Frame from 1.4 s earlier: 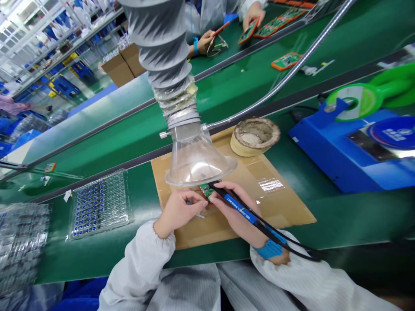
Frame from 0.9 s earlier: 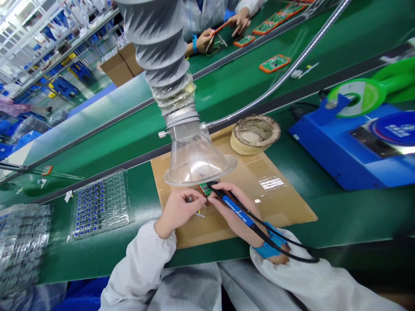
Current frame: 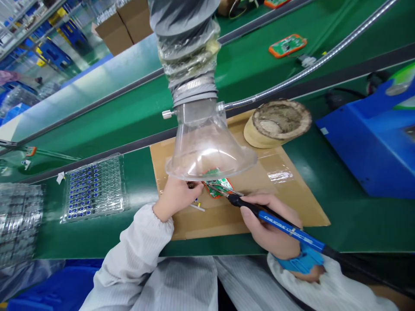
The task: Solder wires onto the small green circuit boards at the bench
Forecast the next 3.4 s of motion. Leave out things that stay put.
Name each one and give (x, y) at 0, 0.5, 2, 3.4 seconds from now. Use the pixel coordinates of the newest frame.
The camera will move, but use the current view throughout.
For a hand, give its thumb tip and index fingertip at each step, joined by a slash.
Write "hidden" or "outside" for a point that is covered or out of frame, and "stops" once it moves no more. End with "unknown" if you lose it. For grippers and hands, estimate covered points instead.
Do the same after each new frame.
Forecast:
blue soldering iron: (276, 222) (275, 221) (274, 226) (280, 229)

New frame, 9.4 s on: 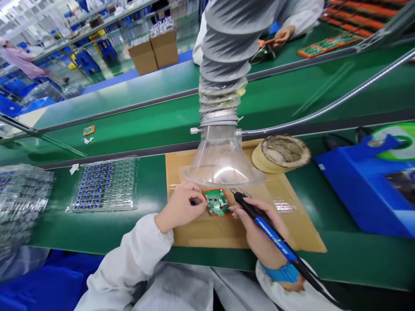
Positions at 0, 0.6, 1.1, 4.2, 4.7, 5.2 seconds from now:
blue soldering iron: (263, 225) (267, 239) (262, 241) hidden hidden hidden
green circuit board in orange case: (217, 202) (214, 197) (213, 197) (103, 140) stops
green circuit board in orange case: hidden (197, 115) (197, 115) (209, 212) hidden hidden
left hand: (205, 203)/(204, 208) (201, 200)/(203, 206) (201, 201)/(203, 206) (187, 195)/(185, 192) (104, 193)/(108, 191) (106, 187)/(108, 190)
right hand: (237, 208)/(242, 200) (240, 223)/(240, 219) (236, 223)/(235, 221) unknown

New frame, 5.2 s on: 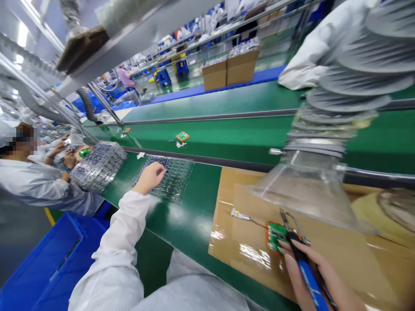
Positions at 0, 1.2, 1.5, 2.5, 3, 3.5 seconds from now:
blue soldering iron: hidden (344, 295) outside outside stops
green circuit board in orange case: hidden (308, 233) (296, 235) stops
small dark wired component: (159, 172) (262, 229) (255, 218) stops
left hand: (166, 173)/(166, 175) (279, 234)/(277, 238) (263, 224)/(262, 229) stops

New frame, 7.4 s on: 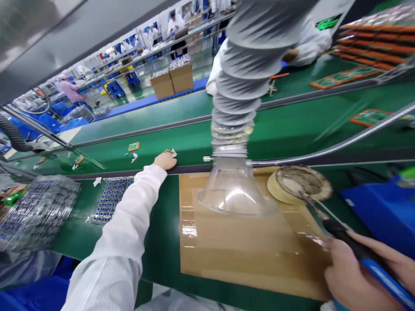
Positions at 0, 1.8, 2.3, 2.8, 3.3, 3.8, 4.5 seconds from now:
blue soldering iron: (368, 263) (250, 254) (266, 270) (274, 267) (287, 280) (291, 279) (286, 276)
green circuit board in orange case: (169, 153) (225, 236) (234, 239) (240, 235) (237, 231) (233, 227) (231, 226)
small dark wired component: hidden (121, 198) (197, 243) (216, 247) (209, 227) (210, 222) (209, 220)
left hand: (174, 161)/(173, 161) (127, 195)/(126, 197) (203, 236)/(199, 233) (241, 254)/(233, 253) (218, 225)/(219, 231) (216, 225)/(217, 232) (215, 223)/(214, 231)
right hand: (331, 239)/(340, 238) (240, 253)/(235, 229) (241, 250)/(242, 235) (240, 247)/(246, 237) (254, 249)/(258, 240) (259, 257)/(260, 253) (254, 252)/(255, 250)

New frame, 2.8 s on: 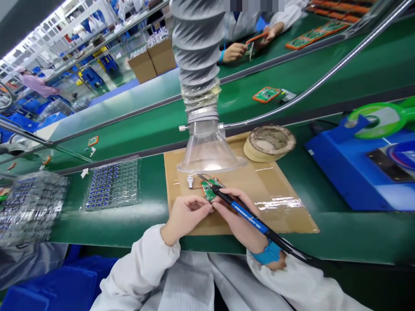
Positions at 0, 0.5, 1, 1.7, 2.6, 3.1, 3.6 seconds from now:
blue soldering iron: (243, 212) (254, 220) (256, 219) (253, 217) (250, 220) (260, 222) (311, 191)
small dark wired component: (196, 207) (193, 194) (194, 190) stops
left hand: (216, 207)/(212, 209) (200, 191)/(201, 196) (199, 191)/(200, 197) stops
right hand: (216, 203)/(221, 193) (229, 203)/(232, 195) (233, 208)/(234, 205) (229, 205)/(230, 203) (228, 207)/(229, 204) (235, 208)/(237, 204) (288, 181)/(303, 168)

